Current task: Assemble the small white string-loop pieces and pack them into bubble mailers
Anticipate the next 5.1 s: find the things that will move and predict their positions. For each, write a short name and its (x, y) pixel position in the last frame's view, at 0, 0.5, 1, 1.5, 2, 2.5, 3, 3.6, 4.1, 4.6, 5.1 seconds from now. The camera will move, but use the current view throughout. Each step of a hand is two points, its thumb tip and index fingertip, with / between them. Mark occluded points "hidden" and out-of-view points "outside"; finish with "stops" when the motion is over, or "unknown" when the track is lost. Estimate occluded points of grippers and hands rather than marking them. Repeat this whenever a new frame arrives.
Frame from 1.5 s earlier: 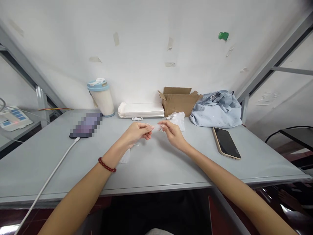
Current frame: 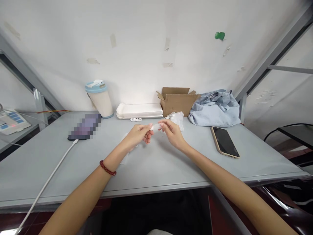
translucent white string-loop piece: (157, 127) (159, 127) (160, 129) (160, 130) (158, 123) (171, 122) hidden hidden hidden hidden hidden
translucent white string-loop piece: hidden hidden hidden hidden hidden (130, 139) (130, 139) (130, 139) (130, 139) (138, 141) (150, 133)
small white cap: (152, 129) (154, 129) (155, 129) (155, 130) (154, 121) hidden hidden hidden hidden hidden hidden
left hand: (154, 123)/(153, 135) (157, 127)/(152, 136) (158, 131)/(157, 133) (155, 131)/(157, 133) (142, 123)/(145, 121) (129, 122)/(135, 122) (128, 123)/(133, 120) (128, 124)/(135, 122) (134, 123)/(139, 121) (132, 126)/(135, 124) (143, 126)/(142, 124)
right hand: (161, 123)/(158, 124) (160, 124)/(161, 131) (161, 121)/(167, 131) (159, 124)/(166, 133) (159, 124)/(159, 126) (169, 122)/(169, 120) (167, 135)/(167, 132) (156, 140)/(154, 138) (136, 144)/(130, 138) (141, 138)/(136, 139) (151, 136)/(147, 134)

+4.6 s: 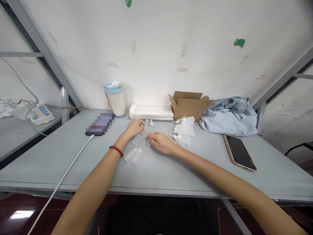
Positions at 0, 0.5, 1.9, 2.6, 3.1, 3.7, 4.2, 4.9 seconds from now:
translucent white string-loop piece: (148, 142) (160, 135) (165, 133) (166, 133) (166, 136) (164, 131) (167, 130) (169, 131)
small white cap: hidden (152, 127) (159, 128) (160, 129) (160, 129) (160, 129) hidden hidden
left hand: (143, 126)/(145, 125) (154, 127)/(153, 125) (162, 130)/(160, 129) (164, 131)/(163, 131) (163, 133)/(161, 138) (163, 131)/(161, 134) (166, 129)/(164, 135) (167, 131)/(163, 137)
right hand: (152, 139)/(146, 140) (161, 138)/(157, 136) (165, 131)/(169, 133) (167, 130)/(171, 132) (166, 130)/(169, 133) (166, 130)/(166, 131) (170, 124)/(170, 133) (171, 123)/(171, 133)

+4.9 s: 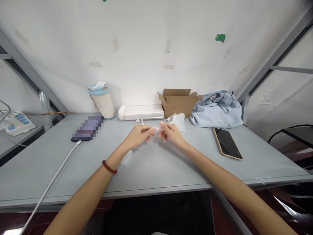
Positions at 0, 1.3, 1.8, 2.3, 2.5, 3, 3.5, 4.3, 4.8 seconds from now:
translucent white string-loop piece: (158, 129) (156, 129) (157, 129) (159, 130) (158, 130) (163, 123) (160, 126) (158, 126) (166, 126)
small white cap: hidden hidden hidden (154, 130) (153, 129) (158, 121) (154, 125) (154, 125) (162, 125)
left hand: (157, 130)/(154, 136) (156, 128)/(153, 135) (155, 128)/(151, 138) (155, 131)/(154, 137) (156, 130)/(155, 134) (131, 122)/(134, 122) (143, 122)/(145, 119) (150, 124)/(149, 129) (142, 130)/(147, 130)
right hand: (160, 121)/(162, 131) (158, 126)/(158, 132) (159, 127)/(156, 131) (159, 124)/(164, 132) (159, 123)/(164, 133) (162, 124)/(160, 121) (158, 128)/(159, 126) (158, 126)/(159, 133) (165, 127)/(166, 127)

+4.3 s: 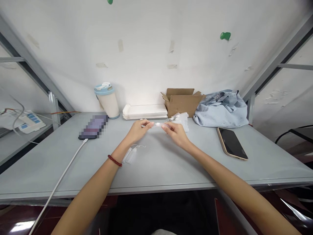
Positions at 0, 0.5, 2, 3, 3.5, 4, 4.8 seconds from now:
translucent white string-loop piece: (161, 125) (169, 126) hidden hidden hidden hidden hidden
translucent white string-loop piece: hidden hidden (130, 141) (164, 129) (162, 133) stops
small white cap: (157, 124) (166, 125) hidden hidden hidden hidden hidden
small white cap: hidden hidden (126, 118) (153, 126) (155, 126) (157, 127) (158, 129)
left hand: (154, 123)/(153, 128) (146, 129)/(150, 129) (129, 112)/(125, 113) (155, 123)/(153, 124) (157, 122)/(156, 127) (159, 127)/(159, 127) (160, 130)/(158, 130)
right hand: (162, 125)/(163, 132) (169, 126)/(169, 126) (128, 138)/(131, 143) (165, 126)/(162, 126) (164, 131)/(162, 129) (164, 130)/(164, 129) (162, 127)/(161, 129)

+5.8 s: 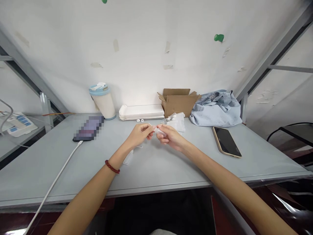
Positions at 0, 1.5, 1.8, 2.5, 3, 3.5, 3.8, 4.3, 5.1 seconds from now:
translucent white string-loop piece: (159, 132) (157, 128) (157, 128) (158, 129) (160, 132) (160, 131) (158, 128) (158, 127) (167, 128)
left hand: (157, 126)/(153, 135) (156, 124)/(153, 135) (156, 126)/(153, 134) (158, 128)/(152, 138) (159, 131)/(153, 136) (159, 132)/(154, 135) (156, 126)/(151, 135) (152, 124)/(150, 131) (135, 127)/(142, 124)
right hand: (158, 125)/(159, 130) (160, 124)/(160, 128) (159, 124)/(160, 129) (158, 126)/(159, 130) (158, 126)/(170, 132) (159, 125)/(169, 132) (157, 127)/(158, 135) (160, 124)/(165, 134) (168, 129)/(166, 127)

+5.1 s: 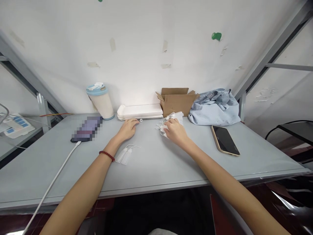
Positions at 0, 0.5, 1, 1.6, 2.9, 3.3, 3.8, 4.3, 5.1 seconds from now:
translucent white string-loop piece: (127, 157) (127, 157) (127, 157) (129, 160) (151, 132) (151, 132) (150, 130) (152, 132) (151, 133)
small white cap: hidden hidden hidden (131, 124) (147, 128) (148, 127) (147, 125) (148, 128) (146, 131)
left hand: (134, 126)/(141, 124) (133, 126)/(138, 123) (130, 128)/(132, 128) (132, 126)/(135, 124) (149, 126)/(152, 121) (149, 126)/(151, 125) (148, 127)/(149, 121) (148, 126)/(148, 121) (149, 128)/(147, 134)
right hand: (166, 129)/(165, 127) (169, 126)/(166, 123) (144, 150)/(140, 144) (129, 169)/(127, 157) (153, 139)/(147, 138) (154, 137)/(148, 137) (151, 133)/(150, 135) (153, 131)/(153, 132) (153, 130)/(153, 131)

